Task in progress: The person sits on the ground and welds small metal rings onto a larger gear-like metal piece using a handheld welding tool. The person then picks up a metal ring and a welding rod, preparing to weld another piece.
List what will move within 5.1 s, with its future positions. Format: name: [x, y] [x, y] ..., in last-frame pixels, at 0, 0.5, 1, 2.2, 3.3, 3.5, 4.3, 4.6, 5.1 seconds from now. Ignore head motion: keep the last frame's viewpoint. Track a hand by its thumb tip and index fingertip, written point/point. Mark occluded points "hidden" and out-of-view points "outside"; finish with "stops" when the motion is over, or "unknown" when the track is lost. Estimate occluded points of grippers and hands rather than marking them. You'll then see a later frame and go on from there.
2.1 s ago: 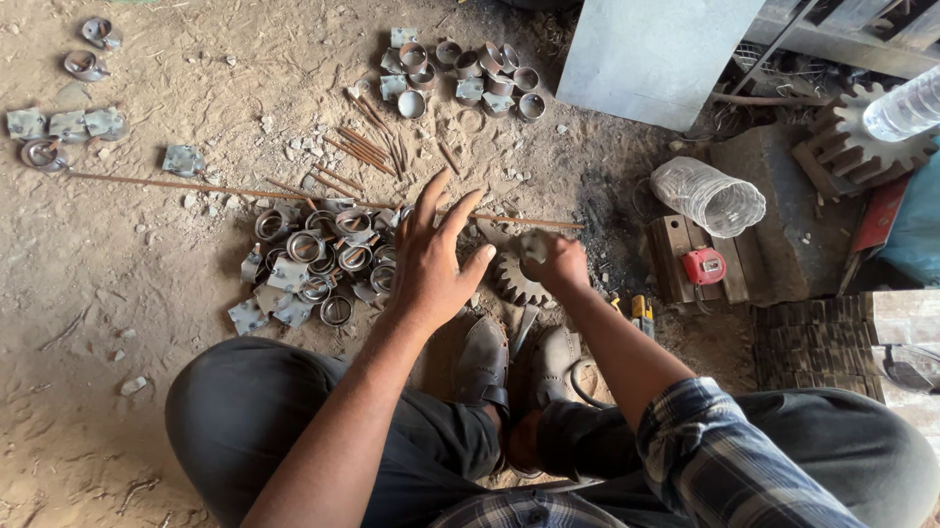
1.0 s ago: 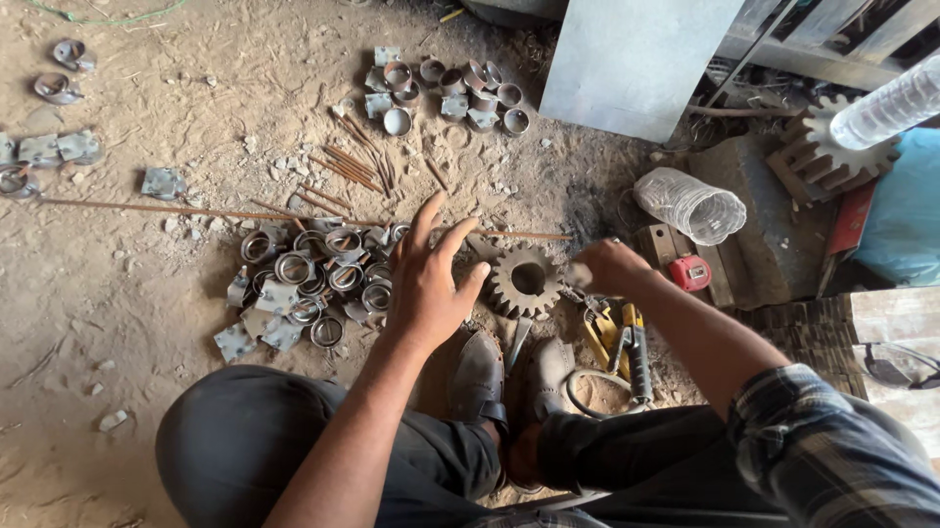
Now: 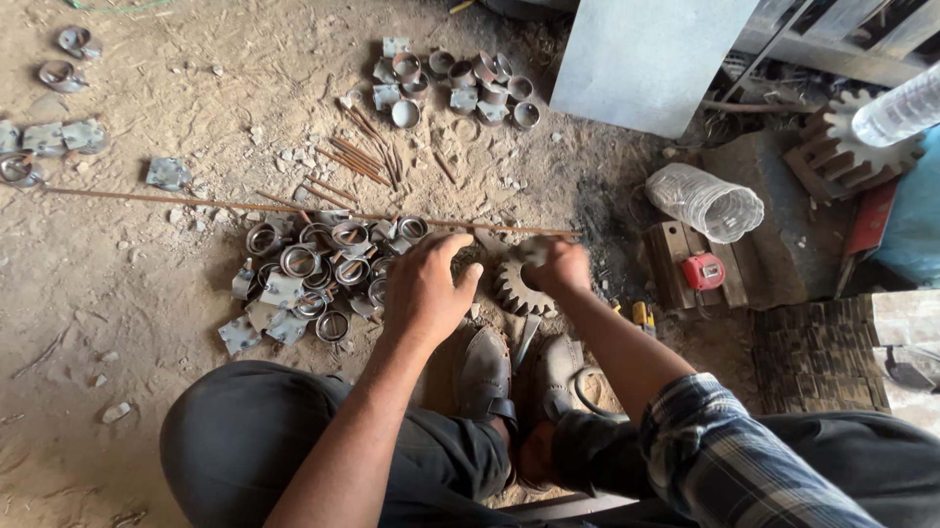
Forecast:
metal ring with square plate: [533, 254] [506, 287] [572, 295] [526, 293] [526, 293] [526, 293] [526, 293] [519, 292] [510, 289]
short rusty metal rod: [332, 189] [332, 189] [332, 189] hidden hidden hidden [499, 207] [582, 271] [667, 239]
left hand: [478, 266]/[465, 236] [477, 265]/[466, 236] [473, 269]/[461, 242] [454, 267]/[471, 245] [302, 202]/[301, 207] [303, 201]/[306, 203] [476, 215]/[475, 219] [550, 280]/[546, 284] [520, 311]/[495, 260]
right hand: [519, 260]/[533, 243] [506, 297]/[504, 265] [570, 313]/[562, 277] [592, 288]/[605, 241] [625, 336]/[616, 309] [626, 338]/[619, 313] [557, 317]/[562, 280] [568, 310]/[550, 317] [623, 272]/[609, 278]

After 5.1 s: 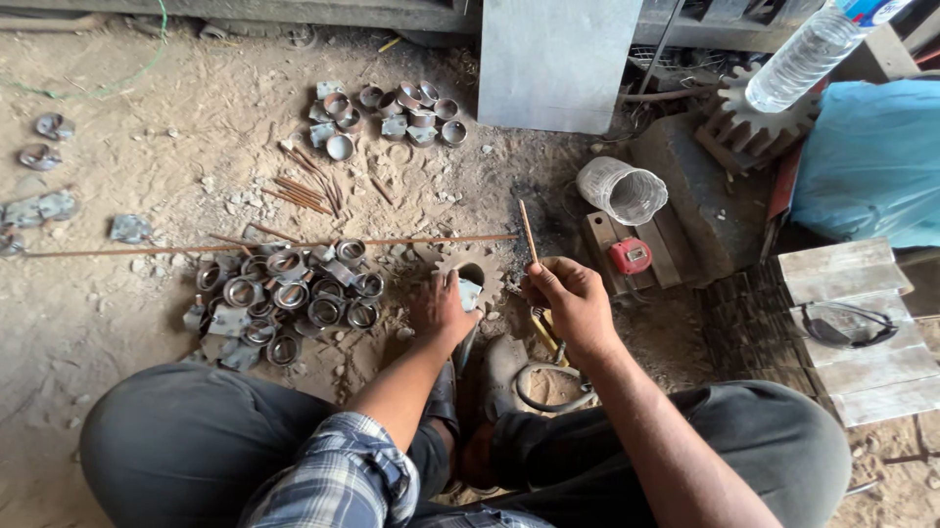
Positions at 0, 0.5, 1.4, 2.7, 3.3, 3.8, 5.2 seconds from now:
metal ring with square plate: [467, 295] [464, 263] [446, 257] [476, 287] [490, 284] [464, 264] [459, 264]
short rusty metal rod: [527, 235] [527, 240] [563, 239] hidden [487, 253] [628, 247] [514, 245]
left hand: [480, 314]/[451, 268] [467, 294]/[438, 216] [455, 291]/[418, 205] [472, 314]/[458, 223] [478, 307]/[479, 278] [460, 284]/[442, 256] [455, 284]/[441, 258]
right hand: [533, 267]/[525, 275] [543, 282]/[540, 281] [612, 263]/[597, 253] [524, 279]/[510, 276] [519, 293]/[509, 274] [578, 270]/[563, 259] [524, 288]/[515, 286]

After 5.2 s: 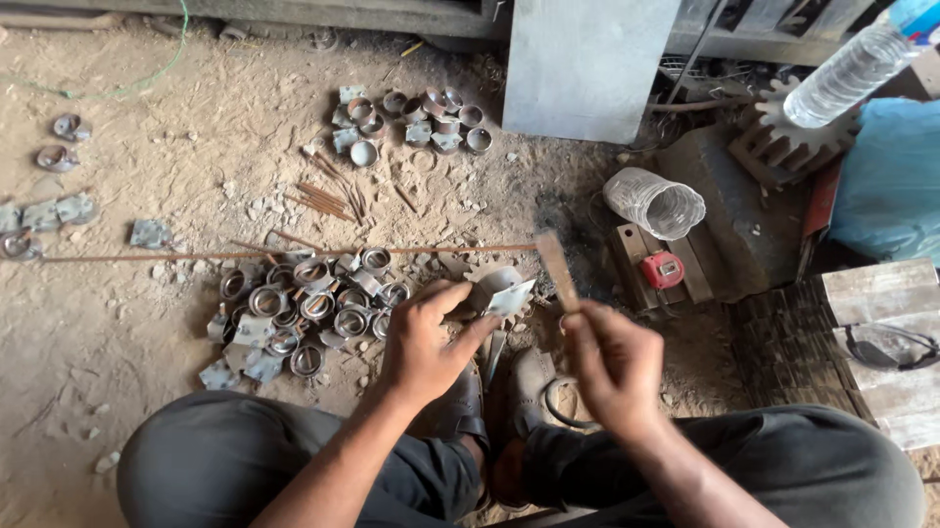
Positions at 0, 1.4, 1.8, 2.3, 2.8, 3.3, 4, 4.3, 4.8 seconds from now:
metal ring with square plate: [502, 293] [485, 283] [489, 292] [487, 295] [485, 296] [493, 288] stops
short rusty metal rod: [558, 273] [545, 274] [572, 278] [536, 282] [504, 301] [590, 306] [537, 274] [556, 286] [517, 298]
left hand: [497, 315]/[480, 285] [485, 304]/[466, 264] [494, 315]/[477, 272] [500, 314]/[478, 266] [497, 317]/[483, 290] [499, 314]/[477, 274] [490, 304]/[472, 266] stops
right hand: [569, 320]/[558, 316] [568, 325]/[557, 313] [563, 317]/[551, 301] [564, 320]/[554, 314] [562, 342]/[549, 328] [562, 343]/[548, 337] [560, 319]/[554, 324] [567, 320]/[555, 328] [553, 327]/[543, 327]

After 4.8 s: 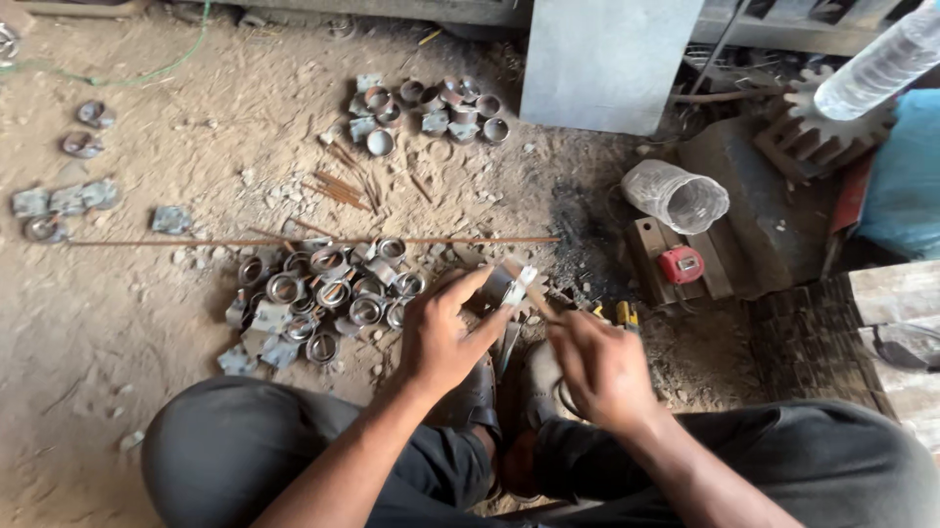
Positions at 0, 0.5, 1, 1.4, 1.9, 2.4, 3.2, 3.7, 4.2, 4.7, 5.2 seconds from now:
metal ring with square plate: [507, 287] [518, 277] [474, 240] [472, 244] [485, 274] [483, 268] [484, 272] [488, 274] [487, 276] [483, 276] [492, 281]
short rusty metal rod: [535, 296] [613, 248] [554, 283] [542, 296] [549, 298] [544, 307] [547, 303] [554, 303] [550, 301] [545, 303] [551, 308]
left hand: [509, 302]/[491, 262] [507, 298]/[504, 259] [449, 267]/[466, 261] [449, 272]/[468, 250] [455, 282]/[467, 252] [450, 277]/[471, 230] [446, 273]/[459, 243] [453, 270]/[472, 240] [457, 276]/[478, 240] [464, 270]/[472, 248] [477, 275]/[483, 247]
right hand: [572, 327]/[561, 327] [621, 295]/[597, 319] [578, 321]/[565, 337] [568, 328]/[556, 324] [577, 327]/[562, 324] [563, 336]/[560, 324] [584, 329]/[579, 315] [595, 320]/[590, 312] [598, 318]/[590, 310] [587, 319]/[576, 319] [583, 317]/[574, 334]

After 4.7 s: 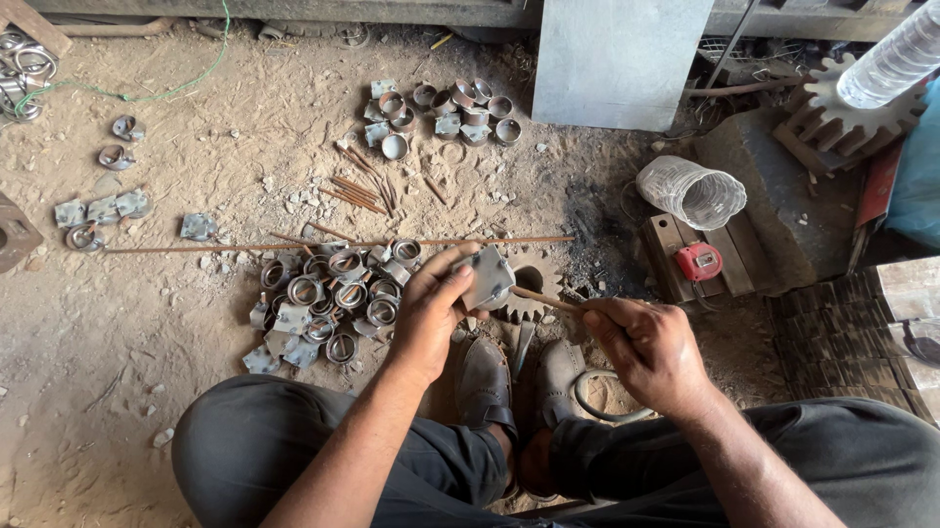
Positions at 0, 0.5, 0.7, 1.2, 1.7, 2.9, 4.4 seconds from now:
metal ring with square plate: [486, 277] [495, 281] [501, 282] [511, 266] [508, 265] [511, 277] [512, 268]
short rusty metal rod: [546, 301] [553, 306] [552, 305] [557, 295] [536, 291] [527, 309] [534, 311]
left hand: [467, 271]/[475, 249] [479, 276]/[485, 248] [484, 279]/[493, 246] [491, 285]/[482, 243] [478, 286]/[484, 233] [506, 296]/[495, 244] [520, 285]/[512, 249]
right hand: [588, 316]/[578, 316] [585, 314]/[578, 331] [576, 317]/[567, 319] [578, 318]/[575, 301] [564, 327]/[565, 304] [545, 342]/[528, 346] [547, 324]/[533, 345]

